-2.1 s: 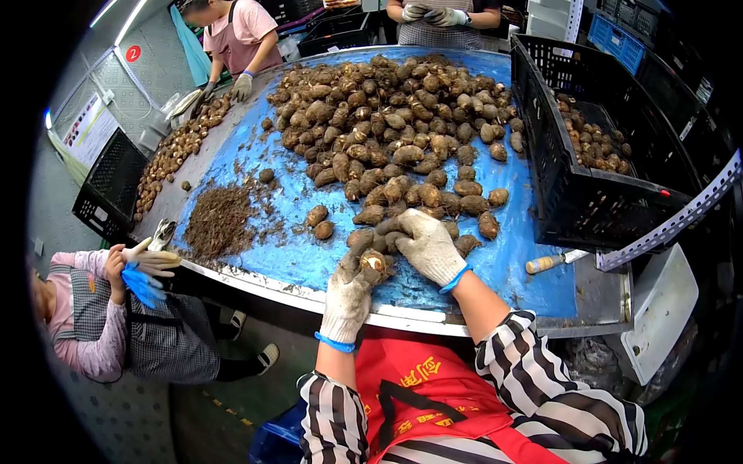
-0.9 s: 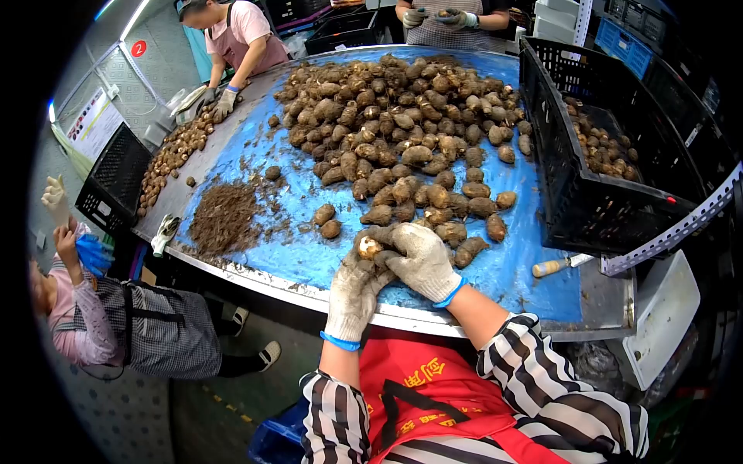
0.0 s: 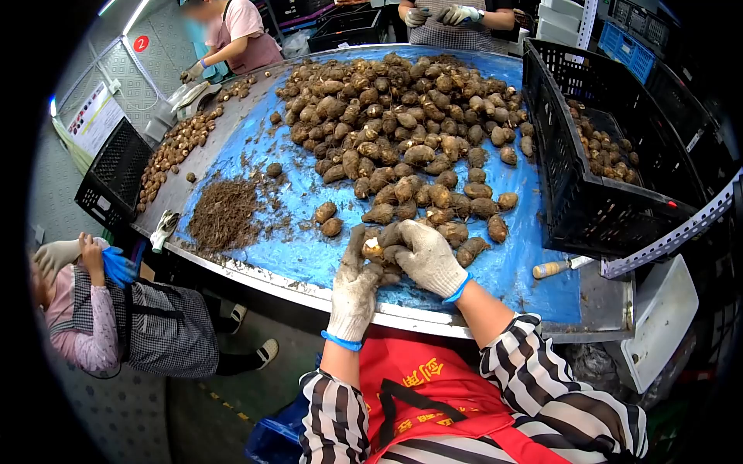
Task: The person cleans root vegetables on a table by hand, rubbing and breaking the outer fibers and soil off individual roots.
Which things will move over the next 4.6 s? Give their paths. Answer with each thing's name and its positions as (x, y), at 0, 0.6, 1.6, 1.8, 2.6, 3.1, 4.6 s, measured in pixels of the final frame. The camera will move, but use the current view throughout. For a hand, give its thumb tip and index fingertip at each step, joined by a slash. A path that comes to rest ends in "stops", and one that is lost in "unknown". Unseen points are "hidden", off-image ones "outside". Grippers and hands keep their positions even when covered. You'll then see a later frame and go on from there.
brown taro root with pale cut end: (373, 248) (377, 252) (391, 269) (331, 220) hidden hidden hidden
elongated brown taro root: hidden hidden hidden hidden hidden (383, 235) (375, 251)
left hand: (379, 267)/(363, 229) (385, 268)/(374, 232) (395, 264)/(397, 256) (341, 224)/(346, 220) (417, 256)/(403, 225) (386, 251)/(372, 223) (387, 259)/(379, 233)
right hand: (393, 251)/(392, 240) (393, 253)/(388, 238) (402, 243)/(390, 238) (423, 219)/(409, 215) (434, 203)/(422, 198) (395, 236)/(386, 224) (389, 252)/(389, 238)

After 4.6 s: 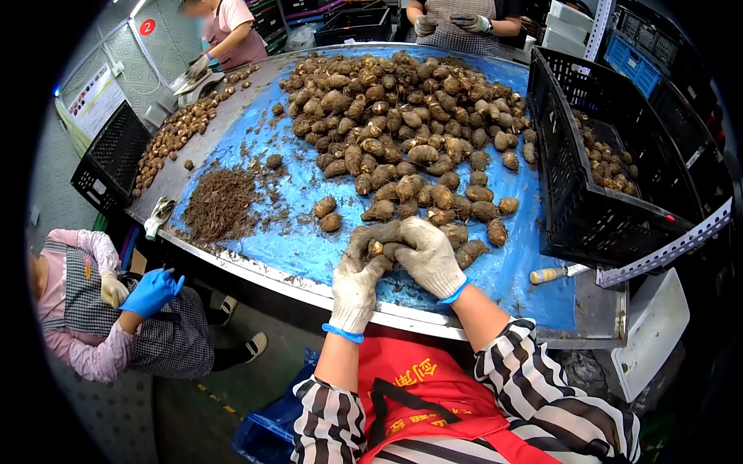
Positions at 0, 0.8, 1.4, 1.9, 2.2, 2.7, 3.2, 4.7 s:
elongated brown taro root: (376, 248) (379, 244) (383, 250) (382, 245) (380, 254) (389, 254) (389, 255) (395, 259)
left hand: (387, 257)/(380, 231) (379, 254)/(375, 229) (388, 260)/(381, 234) (385, 255)/(373, 230) (387, 261)/(381, 234) (393, 268)/(389, 245) (396, 269)/(384, 235) (403, 276)/(391, 234)
right hand: (390, 250)/(390, 236) (397, 242)/(393, 232) (396, 243)/(395, 235) (400, 241)/(399, 232) (405, 242)/(401, 232) (396, 247)/(394, 237) (393, 253)/(393, 241) (419, 228)/(406, 216)

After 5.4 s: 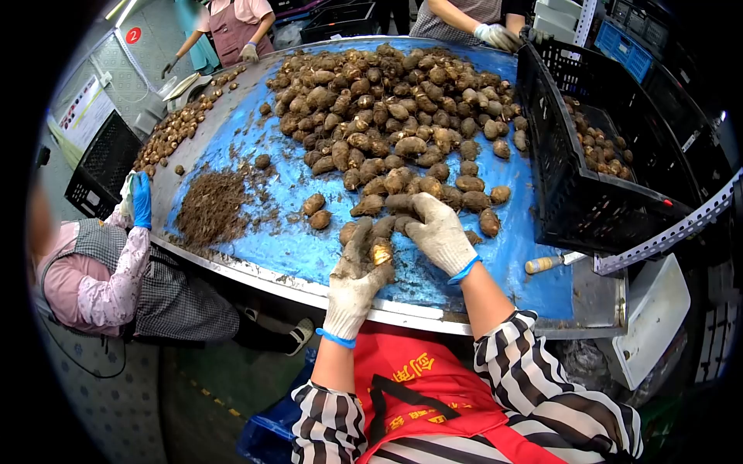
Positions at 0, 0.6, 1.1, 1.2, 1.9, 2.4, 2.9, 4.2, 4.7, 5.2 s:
elongated brown taro root: (381, 252) (374, 248) (372, 246) (372, 246) (376, 247) (373, 248) (368, 245) stops
left hand: (394, 270)/(369, 224) (385, 266)/(371, 226) (378, 258)/(371, 224) (376, 256)/(371, 224) (383, 262)/(373, 228) (382, 261)/(366, 231) (372, 257)/(365, 225) (356, 248)/(364, 226) (353, 245)/(378, 228) (349, 246)/(379, 232)
right hand: (397, 222)/(395, 209) (400, 221)/(394, 205) (402, 224)/(398, 214) (392, 233)/(385, 216) (397, 232)/(392, 222) (385, 243)/(384, 235) (385, 245)/(374, 228) (379, 250)/(374, 232) (398, 225)/(386, 198) (408, 219)/(403, 213)

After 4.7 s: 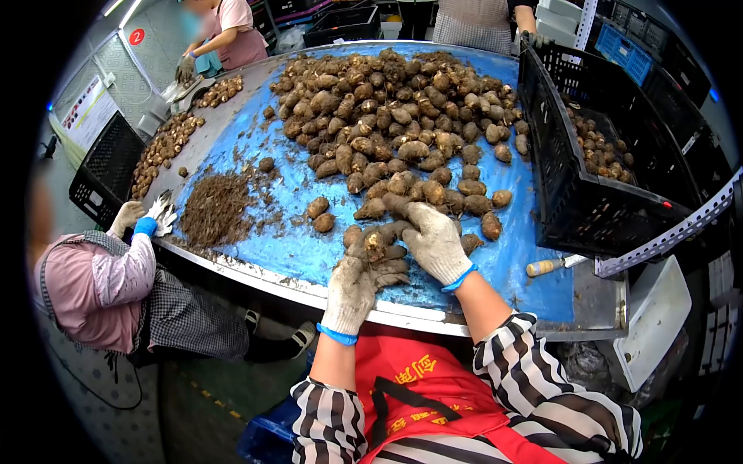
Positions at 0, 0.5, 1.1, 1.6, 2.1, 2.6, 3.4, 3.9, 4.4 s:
elongated brown taro root: (374, 245) (370, 245) (375, 250) (369, 245) (372, 247) (392, 259) hidden hidden hidden
small oval brown taro root: (352, 237) (352, 237) (352, 237) (352, 237) (352, 237) (352, 237) (353, 236) (354, 236) (372, 239)
left hand: (357, 246)/(381, 230) (353, 248)/(382, 235) (364, 246)/(369, 232) (354, 252)/(369, 227) (350, 248)/(375, 230) (392, 262)/(396, 248) (354, 236)/(348, 219) (356, 248)/(345, 225) (377, 255)/(364, 225)
right hand: (401, 228)/(390, 201) (411, 222)/(406, 216) (388, 245)/(382, 236) (391, 238)/(386, 221) (410, 224)/(403, 212) (403, 228)/(393, 220) (429, 201)/(426, 193) (408, 219)/(401, 206) (380, 238)/(377, 226)

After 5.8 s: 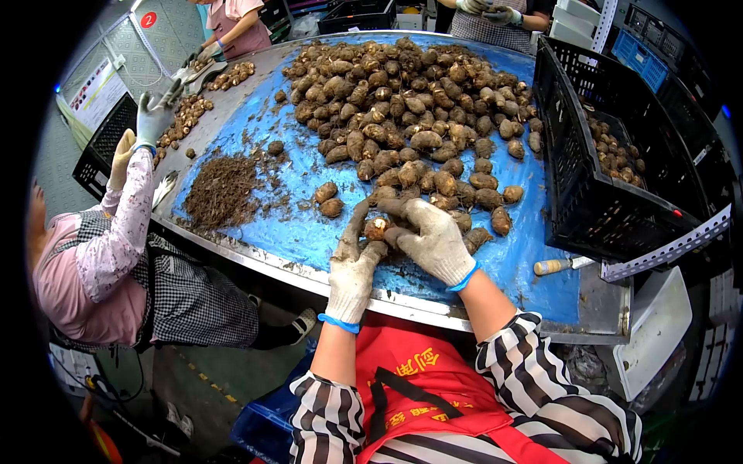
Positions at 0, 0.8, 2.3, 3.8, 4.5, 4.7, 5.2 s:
right hand: (392, 233)/(392, 215) (392, 233)/(395, 220) (396, 231)/(390, 215) (404, 225)/(399, 213) (392, 236)/(392, 220) (385, 247)/(388, 233) (387, 235)/(391, 213)

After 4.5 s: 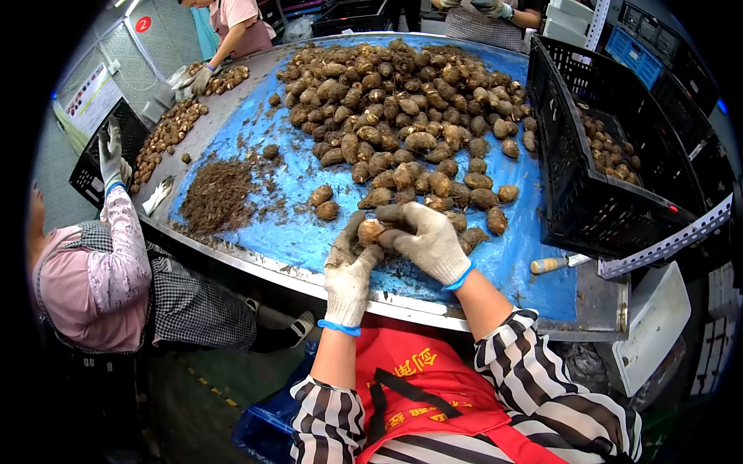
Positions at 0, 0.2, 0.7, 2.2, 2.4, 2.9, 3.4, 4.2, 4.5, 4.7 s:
small oval brown taro root: (370, 232) (373, 237) (366, 229) (370, 237) (372, 240) (363, 237) (368, 242) (361, 244) (368, 244) (374, 246)
left hand: (378, 246)/(359, 215) (381, 249)/(368, 217) (366, 244)/(359, 215) (380, 253)/(365, 214) (384, 254)/(371, 218) (360, 247)/(360, 214) (363, 256)/(365, 215) (354, 240)/(360, 214) (373, 241)/(364, 216) (377, 242)/(370, 219)
right hand: (388, 238)/(388, 222) (381, 248)/(384, 235) (383, 237)/(386, 215) (388, 233)/(383, 220) (392, 234)/(389, 227) (392, 232)/(390, 212) (411, 214)/(404, 205) (384, 249)/(382, 236) (385, 245)/(382, 234) (393, 244)/(394, 234)

